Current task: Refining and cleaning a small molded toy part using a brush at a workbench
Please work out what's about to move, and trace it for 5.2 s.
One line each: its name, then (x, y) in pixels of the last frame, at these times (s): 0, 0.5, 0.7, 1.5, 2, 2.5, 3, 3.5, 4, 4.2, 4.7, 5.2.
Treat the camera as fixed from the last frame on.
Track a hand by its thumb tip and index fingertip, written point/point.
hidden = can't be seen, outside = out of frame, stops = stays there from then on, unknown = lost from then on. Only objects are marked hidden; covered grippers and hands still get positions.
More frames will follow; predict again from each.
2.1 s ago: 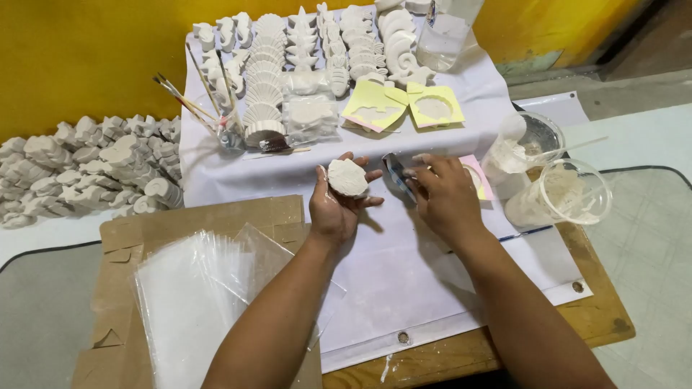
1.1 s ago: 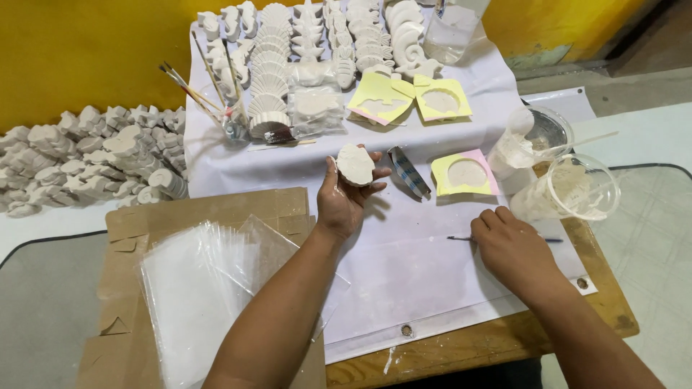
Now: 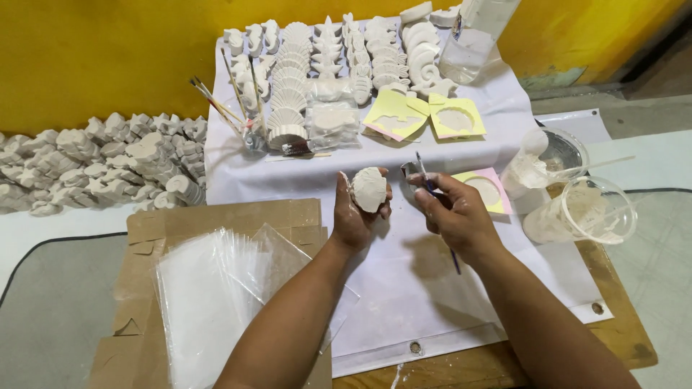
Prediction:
white plaster shell piece: (369, 189) (369, 186) (367, 182) (358, 184) (355, 184) (353, 185) (356, 187) (362, 185) (373, 175) (378, 178) (389, 184) (392, 184)
thin blue paintbrush: (438, 212) (390, 243) (392, 240) (449, 183) (440, 197) (442, 196) (448, 193) (423, 194) (452, 212) (488, 179) (481, 202) (489, 193)
sandpaper scrap, striped with a dark red side: (411, 176) (411, 176) (411, 176) (411, 176) (414, 179) (418, 181) (420, 191) (421, 206) stops
left hand: (337, 174)/(384, 172) (336, 176)/(390, 182) (343, 183)/(386, 177) (342, 174)/(362, 165) (339, 172)/(360, 168) (324, 176)/(359, 167) (323, 178)/(361, 162) (342, 181)/(365, 163) (358, 178)/(372, 154) (367, 182)/(379, 159) (386, 190)/(390, 164) (390, 193)/(391, 165)
right hand: (420, 193)/(413, 182) (356, 240)/(352, 202) (361, 238)/(362, 193) (428, 197)/(438, 189) (409, 189)/(421, 178) (416, 184)/(427, 187) (413, 191)/(434, 198) (428, 189)/(418, 165) (424, 202)/(426, 173) (449, 183)/(429, 181) (437, 194)/(431, 188) (433, 197)/(435, 203)

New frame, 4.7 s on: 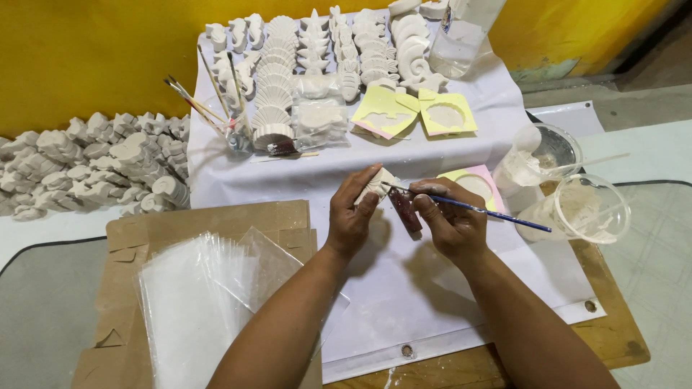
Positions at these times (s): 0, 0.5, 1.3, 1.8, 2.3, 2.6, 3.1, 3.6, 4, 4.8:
thin blue paintbrush: (467, 206) (475, 198) (480, 210) (470, 203) (469, 216) (469, 204) (473, 192) (468, 200) (465, 210) (452, 215)
right hand: (425, 195)/(418, 188) (421, 199)/(423, 204) (428, 198)/(427, 201) (414, 203)/(412, 212) (424, 200)/(419, 201) (417, 197)/(412, 201) (430, 190)/(422, 191) (416, 199)/(410, 208) (410, 202)/(404, 207) (398, 211)/(397, 214)

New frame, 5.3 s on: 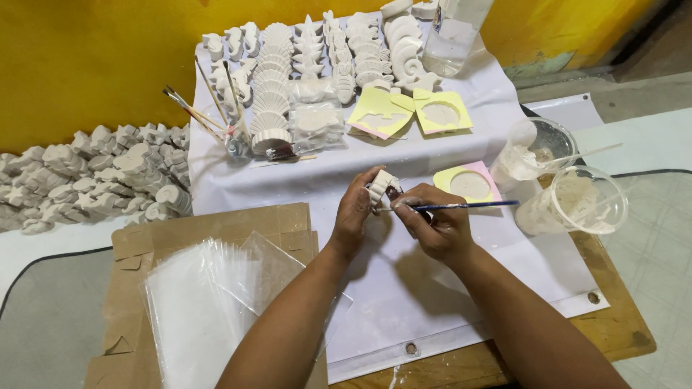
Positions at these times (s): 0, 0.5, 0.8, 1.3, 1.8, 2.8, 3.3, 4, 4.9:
white plaster shell piece: (379, 186) (378, 186) (378, 186) (377, 185) (377, 188) (378, 203) (376, 203) (372, 202) (364, 193)
thin blue paintbrush: (448, 206) (447, 206) (445, 206) (438, 213) (454, 204) (458, 175) (461, 173) (466, 177) (435, 236)
left hand: (361, 188)/(381, 166) (363, 189)/(381, 165) (363, 188)/(381, 163) (362, 187)/(378, 163) (363, 186)/(382, 165) (377, 204)/(397, 186) (371, 202)/(395, 185) (362, 202)/(391, 185) (345, 178)/(382, 167)
right hand: (398, 202)/(396, 210) (396, 204)/(396, 211) (397, 205)/(395, 214) (390, 210)/(389, 217) (400, 198)/(399, 211) (423, 178)/(416, 183) (425, 178)/(418, 184) (425, 179)/(416, 185) (385, 215)/(385, 217)

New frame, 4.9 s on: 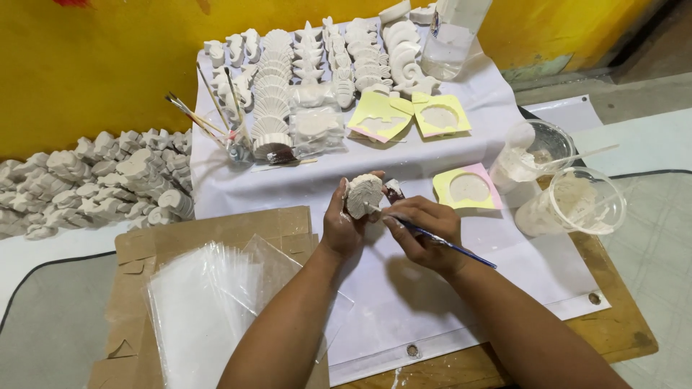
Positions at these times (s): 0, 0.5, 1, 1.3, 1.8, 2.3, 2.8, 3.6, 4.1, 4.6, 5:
thin blue paintbrush: (435, 238) (434, 229) (424, 240) (424, 243) (435, 227) (431, 230) (427, 239) (441, 230) (442, 220) (431, 232) (438, 226)
right hand: (385, 218)/(385, 219) (393, 202)/(393, 204) (378, 224)/(379, 229) (376, 224)/(376, 227) (393, 204)/(394, 207) (387, 204)/(389, 205) (374, 222)/(376, 223) (389, 208)/(389, 211) (397, 194)/(396, 198) (380, 217)/(381, 220) (386, 217)/(389, 217)

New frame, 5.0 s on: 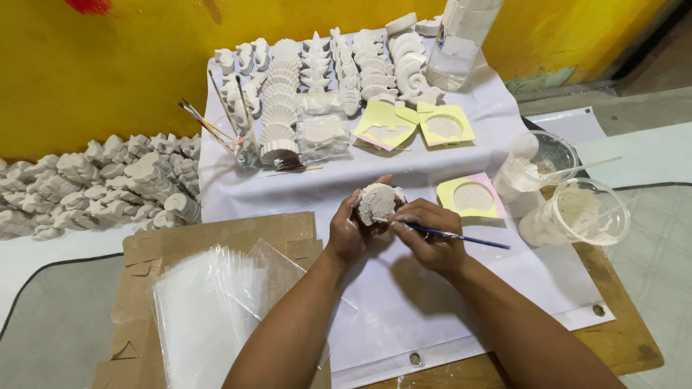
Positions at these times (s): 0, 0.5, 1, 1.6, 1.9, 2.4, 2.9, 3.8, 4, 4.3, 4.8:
thin blue paintbrush: (442, 233) (450, 223) (441, 235) (450, 222) (452, 223) (447, 229) (451, 229) (443, 231) (449, 227) (449, 230) (443, 233)
right hand: (391, 224)/(394, 224) (409, 200)/(409, 201) (387, 223)/(390, 223) (407, 201)/(410, 202) (405, 204)/(408, 207) (394, 215)/(396, 216) (397, 213)/(399, 216) (393, 215)/(396, 215) (399, 210)/(402, 212) (395, 218)/(399, 218) (390, 222)/(393, 222)

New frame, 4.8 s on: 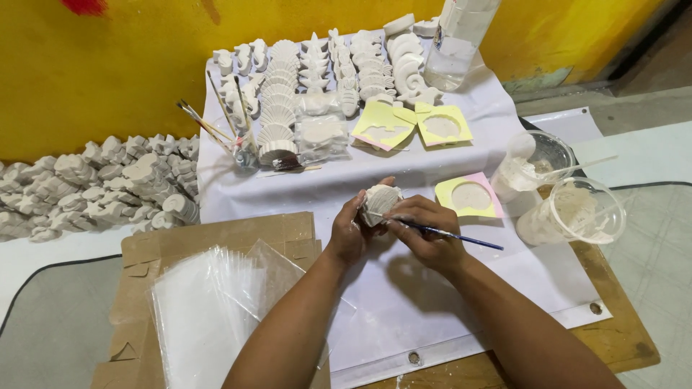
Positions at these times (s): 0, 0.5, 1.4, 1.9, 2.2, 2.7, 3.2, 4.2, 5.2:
white plaster shell piece: (379, 204) (379, 206) (379, 205) (377, 204) (377, 203) (374, 202) (374, 203) (370, 197) (365, 198)
thin blue paintbrush: (440, 232) (445, 223) (450, 221) (438, 225) (437, 225) (449, 216) (442, 223) (443, 226) (448, 222)
left hand: (361, 192)/(388, 178) (363, 194)/(389, 180) (363, 193)/(390, 180) (360, 189)/(389, 176) (359, 190)/(389, 176) (356, 189)/(384, 177) (356, 187)/(385, 176) (351, 188)/(382, 170) (345, 186)/(376, 172)
right hand: (388, 221)/(391, 221) (398, 210)/(398, 210) (401, 211)/(404, 215) (388, 226)/(390, 228) (389, 224)/(390, 227) (407, 204)/(409, 206) (390, 219)/(391, 221) (391, 218)/(396, 220) (405, 204)/(406, 204)

